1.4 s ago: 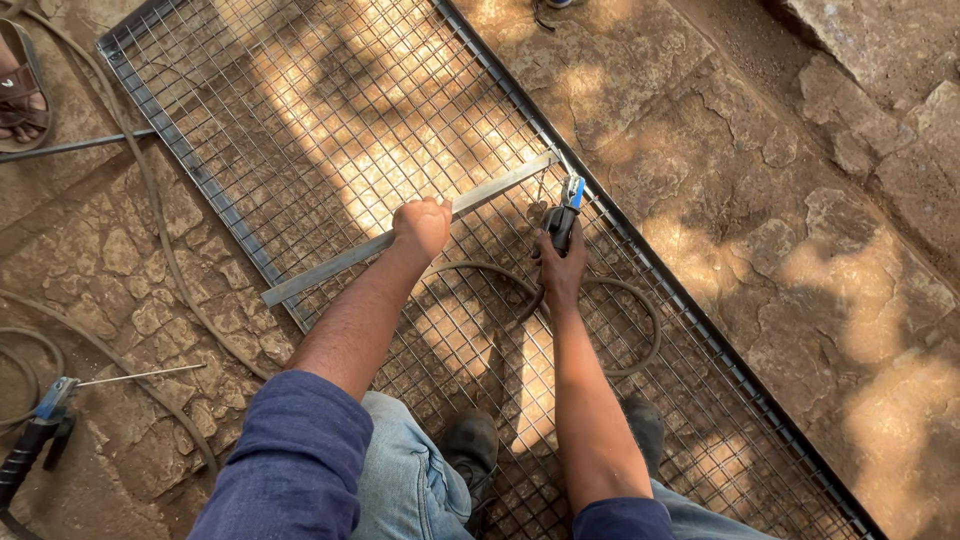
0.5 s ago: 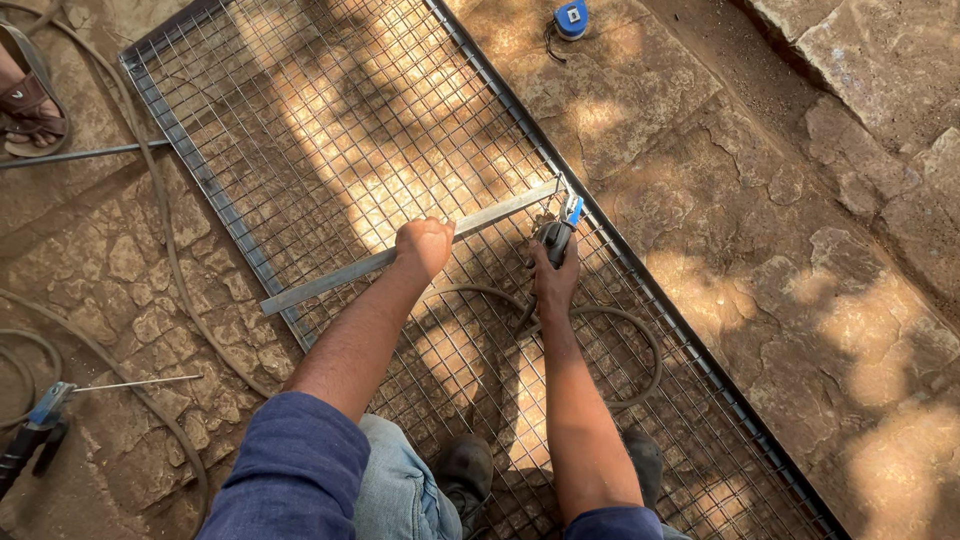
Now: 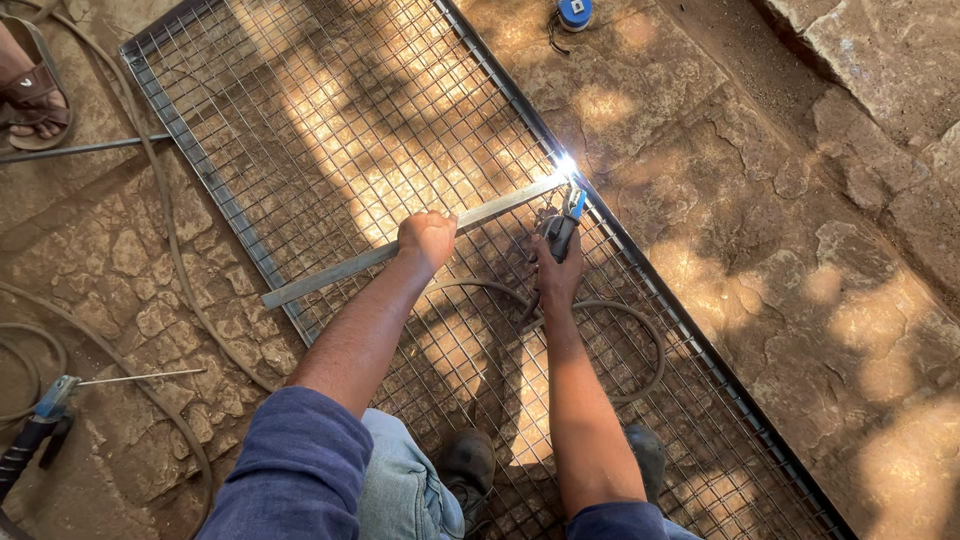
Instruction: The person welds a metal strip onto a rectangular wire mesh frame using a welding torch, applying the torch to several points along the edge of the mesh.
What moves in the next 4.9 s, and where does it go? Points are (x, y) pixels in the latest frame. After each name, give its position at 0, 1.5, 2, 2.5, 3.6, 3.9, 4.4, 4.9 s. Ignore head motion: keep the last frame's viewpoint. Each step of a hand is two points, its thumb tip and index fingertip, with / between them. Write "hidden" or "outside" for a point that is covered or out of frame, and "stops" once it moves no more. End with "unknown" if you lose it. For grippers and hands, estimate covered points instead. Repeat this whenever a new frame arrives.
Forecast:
flat metal strip: (414, 240) (413, 241) (414, 244) (456, 258) (180, 204) outside (74, 96) outside
blue and black welding torch with cable: (564, 228) (581, 238) (587, 220) (649, 61) (575, 48) (567, 4) outside (499, 74)
left hand: (439, 234)/(450, 215) (439, 226)/(446, 221) (435, 237)/(434, 236) (481, 258)/(477, 248) (219, 188)/(201, 174) (48, 137)/(20, 124) (111, 89)/(87, 78) outside
right hand: (537, 239)/(570, 227) (552, 252)/(573, 236) (559, 258)/(604, 204) (695, 130)/(682, 48) (566, 93)/(588, 59) (589, 31)/outside outside (477, 89)/(506, 77)

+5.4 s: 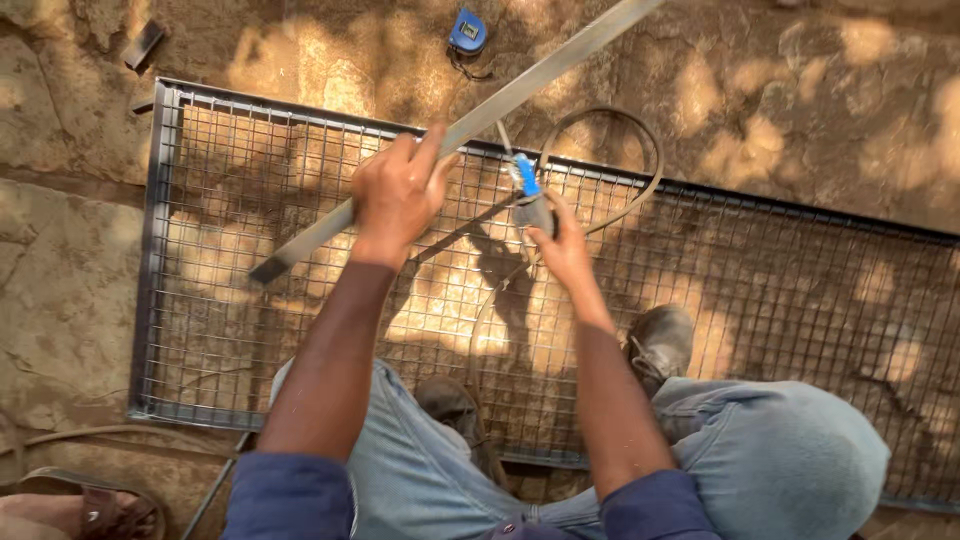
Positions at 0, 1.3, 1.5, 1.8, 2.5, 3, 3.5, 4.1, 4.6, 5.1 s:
flat metal strip: (450, 139) (416, 279) (429, 282) (442, 295) (429, 305) (409, 237) (403, 219) (413, 274) (357, 278) (267, 195)
blue and black welding torch with cable: (531, 202) (568, 254) (566, 251) (573, 244) (563, 238) (568, 243) (544, 234) (503, 237) (478, 235) (492, 171)
left hand: (454, 162)/(441, 127) (453, 262)/(438, 243) (457, 269)/(440, 255) (468, 288)/(451, 271) (455, 293)/(438, 282) (424, 263)/(397, 256) (414, 237)/(393, 236) (454, 256)/(424, 249) (401, 252)/(377, 250) (367, 224)/(342, 212)
right hand: (527, 230)/(544, 187) (553, 263)/(560, 248) (552, 261)/(559, 247) (561, 251)/(567, 237) (549, 244)/(557, 229) (557, 249)/(562, 243) (534, 247)/(540, 240) (488, 252)/(509, 236) (487, 247)/(466, 233) (491, 184)/(495, 159)

